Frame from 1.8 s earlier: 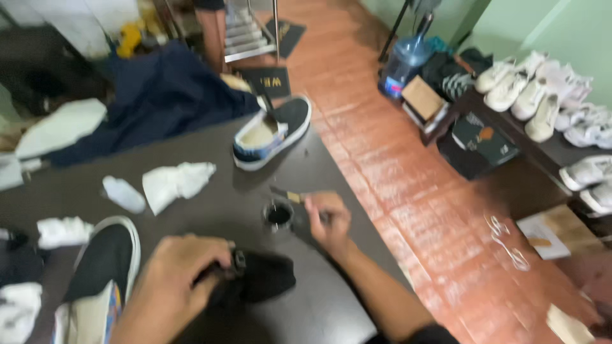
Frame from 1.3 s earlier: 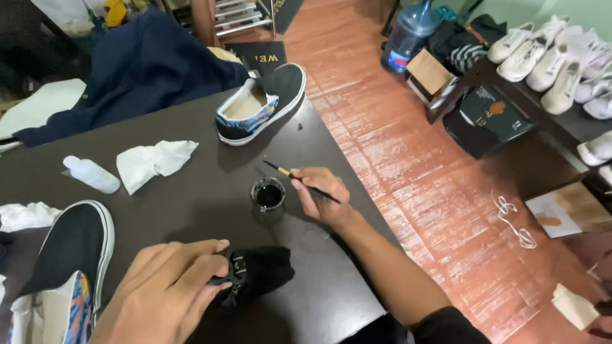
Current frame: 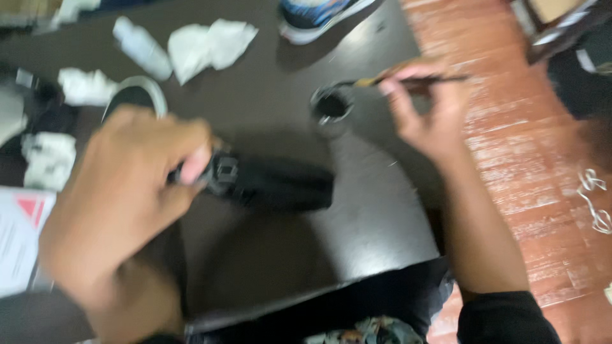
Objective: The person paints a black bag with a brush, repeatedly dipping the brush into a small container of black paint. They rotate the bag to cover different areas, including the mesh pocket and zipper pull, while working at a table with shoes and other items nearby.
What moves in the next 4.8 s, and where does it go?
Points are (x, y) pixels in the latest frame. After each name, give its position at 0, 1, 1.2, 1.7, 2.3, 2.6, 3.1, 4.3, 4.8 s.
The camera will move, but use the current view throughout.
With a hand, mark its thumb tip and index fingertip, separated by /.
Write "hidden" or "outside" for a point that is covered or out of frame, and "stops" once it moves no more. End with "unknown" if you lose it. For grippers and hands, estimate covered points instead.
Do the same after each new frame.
small black zippered bag: (263, 182) (257, 204) (245, 223) (220, 236) (217, 238) (218, 237) (213, 240) (216, 242) (220, 243)
black paintbrush with tan band: (400, 81) (395, 73) (425, 98) (394, 254) (369, 262) (372, 268) (364, 266) (358, 273) (358, 276)
left hand: (181, 186)/(180, 178) (169, 181)/(178, 195) (165, 195)/(184, 208) (175, 176)/(188, 209) (171, 185)/(189, 211) (174, 186)/(186, 210) (159, 188)/(183, 218) (169, 193)/(188, 225) (170, 190)/(190, 222)
right hand: (386, 86)/(398, 78) (385, 74)/(394, 72) (435, 95)/(459, 96) (400, 270)/(430, 271) (373, 281)/(404, 285) (371, 281)/(385, 283) (367, 279)/(373, 282) (365, 290)/(369, 295) (388, 343)/(371, 302)

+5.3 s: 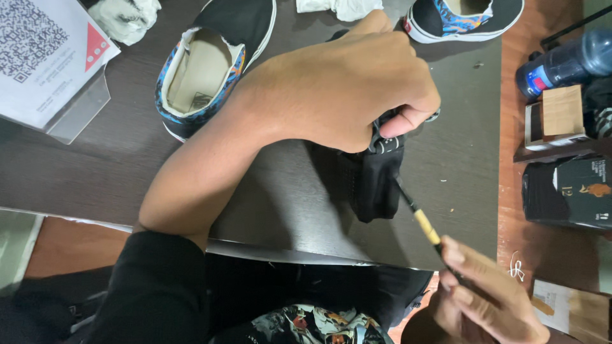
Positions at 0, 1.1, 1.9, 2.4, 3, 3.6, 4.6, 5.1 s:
small black zippered bag: (378, 167) (378, 166) (374, 159) (361, 164) (361, 155) (357, 99) (375, 107) (344, 116)
black paintbrush with tan band: (447, 261) (440, 259) (455, 254) (457, 262) (455, 272) (493, 111) (513, 120) (451, 222)
left hand: (342, 99)/(369, 131) (343, 102)/(373, 127) (341, 87)/(368, 119) (339, 88)/(360, 122) (328, 87)/(357, 114) (321, 33)/(358, 57) (351, 48)/(392, 62) (337, 58)/(387, 63)
right hand: (447, 302)/(448, 273) (443, 291)/(434, 252) (443, 285)/(451, 265) (445, 266)/(447, 266) (460, 294)/(457, 287) (482, 107)/(492, 112) (515, 115)/(523, 124) (444, 230)/(460, 240)

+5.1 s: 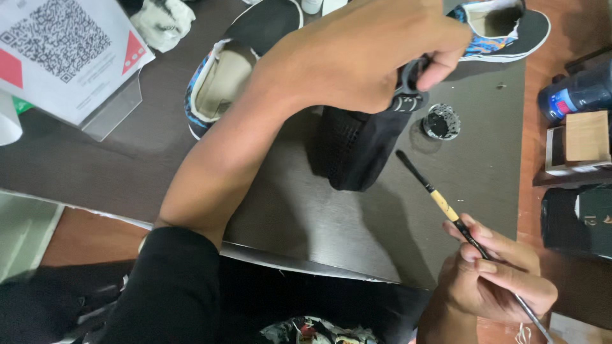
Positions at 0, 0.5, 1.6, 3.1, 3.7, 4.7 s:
small black zippered bag: (368, 129) (364, 128) (364, 128) (361, 134) (374, 131) (399, 128)
black paintbrush with tan band: (471, 242) (464, 229) (445, 245) (441, 253) (445, 259) (605, 130)
left hand: (365, 72)/(416, 79) (367, 72)/(415, 78) (363, 69)/(412, 84) (368, 79)/(410, 83) (372, 75)/(422, 97) (417, 102)/(475, 58)
right hand: (464, 249)/(481, 261) (451, 229)/(464, 256) (425, 234)/(429, 257) (421, 242)/(429, 265) (428, 266)/(437, 231) outside

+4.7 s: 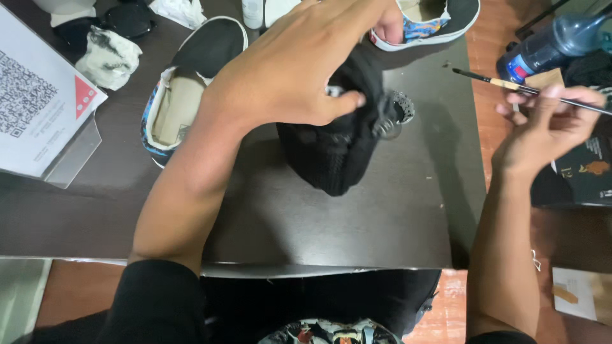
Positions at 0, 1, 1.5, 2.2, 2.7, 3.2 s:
small black zippered bag: (335, 124) (356, 129) (346, 123) (327, 111) (313, 120) (312, 116)
black paintbrush with tan band: (532, 92) (488, 113) (491, 116) (484, 116) stops
left hand: (347, 98)/(380, 51) (338, 126)/(336, 93) (336, 95)/(353, 86) (327, 72)/(349, 65) (303, 65)/(331, 77) (271, 61)/(343, 64)
right hand: (556, 88)/(561, 99) (498, 104)/(506, 113) (492, 105)/(501, 113) (489, 105)/(497, 115) stops

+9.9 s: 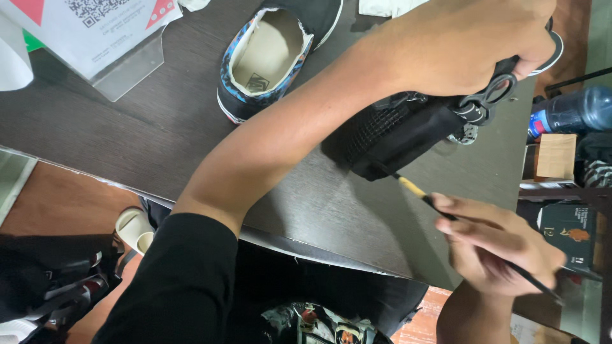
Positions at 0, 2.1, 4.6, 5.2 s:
small black zippered bag: (411, 124) hidden (433, 113) (433, 109)
black paintbrush with tan band: (464, 227) (529, 152) (565, 211) (563, 216)
right hand: (445, 228)/(449, 225) (528, 143)/(541, 154) (569, 202)/(579, 224) (563, 207)/(580, 226)

